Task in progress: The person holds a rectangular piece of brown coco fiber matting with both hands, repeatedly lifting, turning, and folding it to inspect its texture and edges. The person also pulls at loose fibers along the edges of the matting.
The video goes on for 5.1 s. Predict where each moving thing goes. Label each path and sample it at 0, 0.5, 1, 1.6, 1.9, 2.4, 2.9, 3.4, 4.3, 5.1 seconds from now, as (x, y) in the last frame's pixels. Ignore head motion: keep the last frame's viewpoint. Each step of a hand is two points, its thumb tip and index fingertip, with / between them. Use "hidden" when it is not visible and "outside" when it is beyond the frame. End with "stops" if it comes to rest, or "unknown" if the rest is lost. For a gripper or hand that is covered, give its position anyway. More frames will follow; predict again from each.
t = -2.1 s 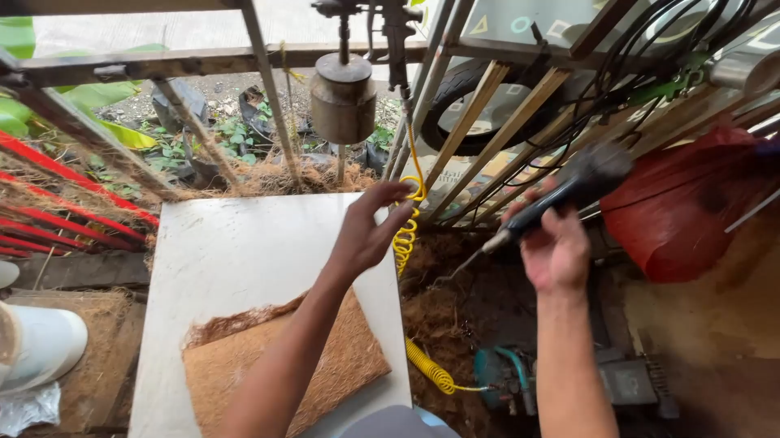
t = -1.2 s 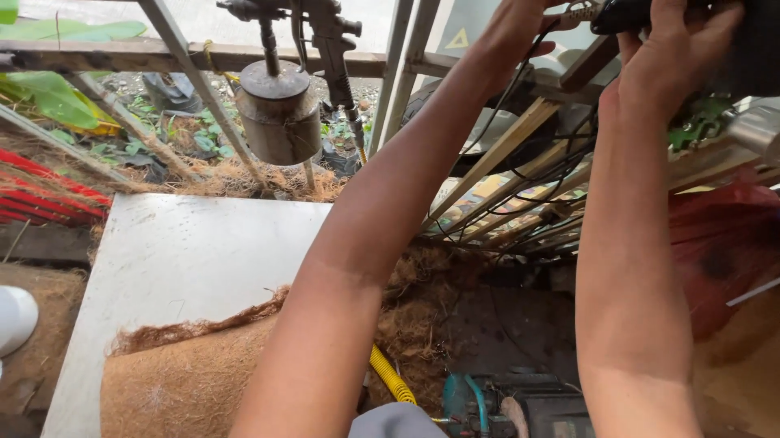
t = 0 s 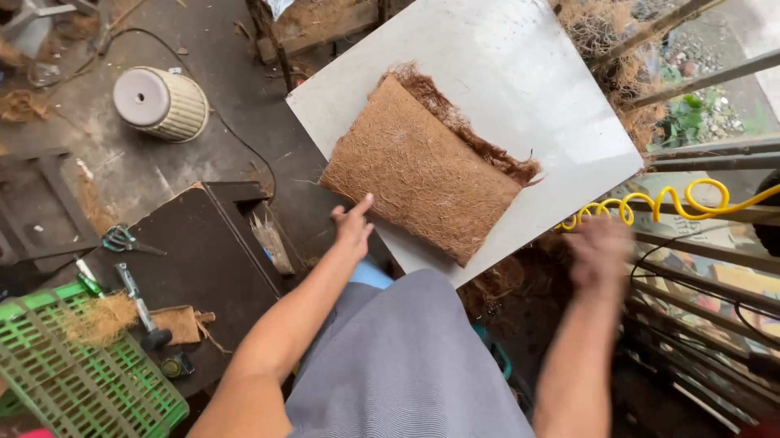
brown coco fiber mat pouch: (424, 168) (380, 148) (238, 48) (211, 88) (252, 89) (249, 114) (271, 123) (271, 80) (319, 120) (329, 127)
left hand: (372, 193)/(340, 207) (337, 151)/(326, 139) (167, 108)/(161, 65) (124, 132)/(102, 60) (115, 134)/(111, 55) (146, 134)/(150, 46) (157, 153)/(170, 79) (168, 67)/(175, 31) (241, 90)/(248, 93) (273, 119)/(276, 112)
right hand: (636, 223)/(643, 217) (453, 239)/(467, 222) (469, 164)/(492, 129) (270, 42)/outside outside (224, 29)/outside outside (402, 160)/(428, 112) (449, 178)/(429, 170) (407, 196)/(423, 166)

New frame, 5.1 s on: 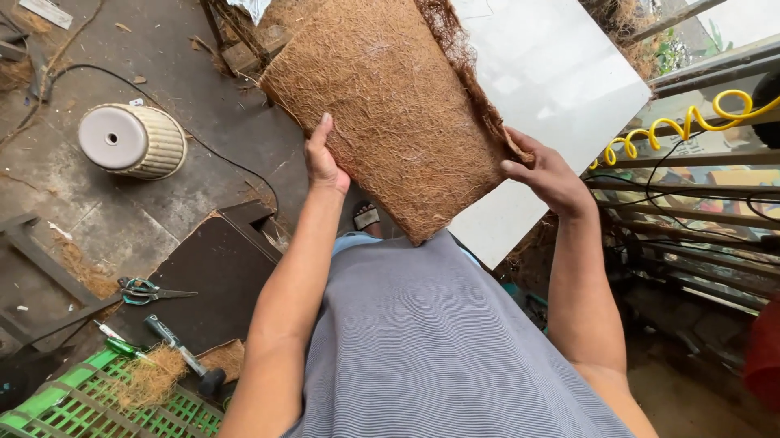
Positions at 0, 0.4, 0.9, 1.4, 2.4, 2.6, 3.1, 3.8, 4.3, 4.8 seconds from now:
brown coco fiber mat pouch: (392, 112) (395, 108) (383, 99) (379, 73) (406, 70) (406, 72) (445, 138) (405, 113) (269, 131) (245, 61)
left hand: (329, 116)/(320, 111) (349, 133)/(338, 121) (338, 124)/(330, 117) (325, 97)/(325, 78) (365, 97)/(346, 73) (360, 110)/(358, 92) (342, 130)/(330, 105) (331, 133)/(339, 108) (252, 136)/(253, 143) (264, 46)/(246, 100)
right hand: (503, 158)/(503, 128) (500, 155)/(510, 119) (498, 142)/(511, 102) (572, 118)/(514, 102) (548, 79)/(495, 77) (535, 91)/(507, 90) (524, 136)/(519, 110) (434, 48)/(419, 43) (248, 138)/(209, 62) (309, 85)/(271, 23)

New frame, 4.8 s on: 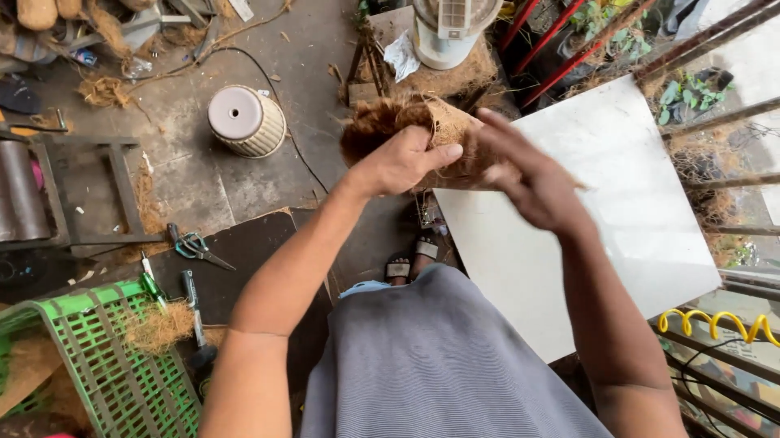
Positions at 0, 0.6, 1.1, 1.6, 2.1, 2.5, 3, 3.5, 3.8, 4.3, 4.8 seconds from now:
brown coco fiber mat pouch: (445, 144) (528, 208) (531, 208) (537, 203) (545, 191) (554, 178) (549, 167) (547, 156) (548, 155) (581, 164) (605, 161)
left hand: (465, 140)/(429, 168) (577, 88)/(575, 56) (528, 190)/(516, 148) (532, 184)/(518, 148) (539, 172)/(520, 141) (546, 155)/(525, 128) (541, 142)/(518, 114) (532, 133)/(509, 111) (527, 139)/(519, 117) (543, 163)/(551, 124) (554, 154)/(565, 112)
right hand: (484, 180)/(476, 127) (593, 212)/(571, 202) (576, 238)/(563, 236) (586, 245)/(569, 229) (580, 231)/(561, 237) (604, 226)/(572, 215) (577, 212)/(561, 205) (579, 215)/(560, 208) (543, 230)/(552, 224) (617, 214)/(630, 198) (650, 195)/(669, 187)

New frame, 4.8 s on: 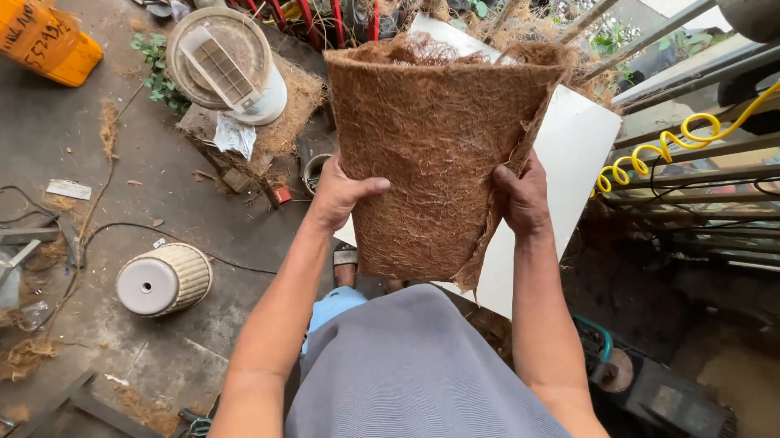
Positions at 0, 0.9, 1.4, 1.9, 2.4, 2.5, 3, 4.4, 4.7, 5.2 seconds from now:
brown coco fiber mat pouch: (436, 161) (396, 168) (362, 162) (351, 170) (378, 207) (377, 212) (370, 207) (376, 225) (364, 234) (368, 240)
left hand: (394, 188)/(375, 144) (356, 144)/(337, 131) (315, 143)/(304, 138) (302, 165)/(310, 161) (331, 204)/(288, 194) (373, 199)/(367, 177) (470, 206)/(463, 200) (411, 178)/(401, 145) (415, 178)/(415, 143) (426, 188)/(415, 174)
right hand: (490, 166)/(502, 139) (471, 213)/(452, 175) (477, 216)/(471, 194) (484, 197)/(480, 193) (480, 206)/(472, 207) (474, 214)/(467, 215) (492, 203)/(487, 204) (414, 153)/(416, 145) (414, 149)/(415, 155) (413, 159)/(415, 148)

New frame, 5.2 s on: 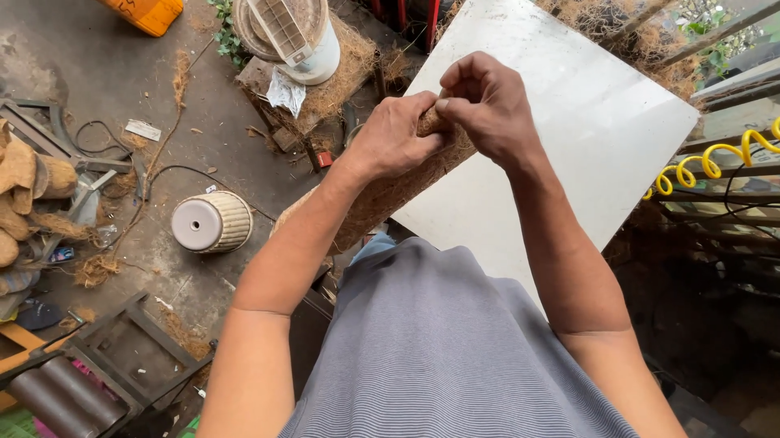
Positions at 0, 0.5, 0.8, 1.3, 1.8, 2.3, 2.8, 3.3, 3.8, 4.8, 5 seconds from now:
brown coco fiber mat pouch: (384, 183) (373, 124) (404, 135) (415, 118) (390, 119) (380, 73) (416, 87) (422, 115) (419, 123) (424, 127) (411, 135)
left hand: (450, 137)/(442, 122) (321, 43)/(317, 14) (315, 38)/(311, 39) (383, 110)/(371, 70) (358, 125)/(368, 78) (376, 124)/(385, 125) (359, 104)/(367, 93) (364, 137)/(370, 108) (359, 135)/(364, 114) (366, 163)/(365, 133) (354, 133)/(357, 101)
right hand: (441, 104)/(444, 90) (498, 118)/(509, 90) (479, 146)/(468, 135) (511, 123)/(547, 81) (474, 88)/(467, 48) (524, 143)/(528, 121) (437, 215)/(469, 191) (452, 169)/(470, 158) (436, 175)/(462, 162) (449, 181)/(477, 164) (439, 185)/(472, 159)

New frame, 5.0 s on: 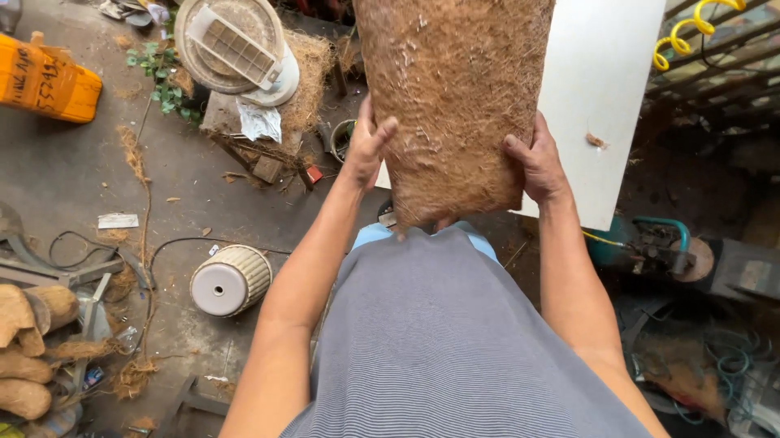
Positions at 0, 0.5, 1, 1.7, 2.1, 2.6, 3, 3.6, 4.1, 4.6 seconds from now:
brown coco fiber mat pouch: (453, 100) (444, 96) (447, 86) (497, 98) (516, 84) (522, 73) (513, 68) (548, 67) (487, 82) (457, 131)
left hand: (402, 119)/(379, 90) (383, 93)/(352, 77) (376, 90)/(371, 66) (419, 51)/(408, 44) (443, 43)/(424, 17) (433, 35)/(412, 40) (477, 35)/(461, 22) (549, 16)/outside (457, 37)/(450, 12) (447, 75)/(446, 69)
right hand: (503, 136)/(518, 99) (493, 142)/(498, 106) (497, 138)/(499, 104) (541, 156)/(543, 124) (559, 131)/(553, 109) (568, 115)/(572, 92) (570, 84)/(593, 39) (603, 30)/outside (584, 78)/(552, 69) (500, 108)/(495, 113)

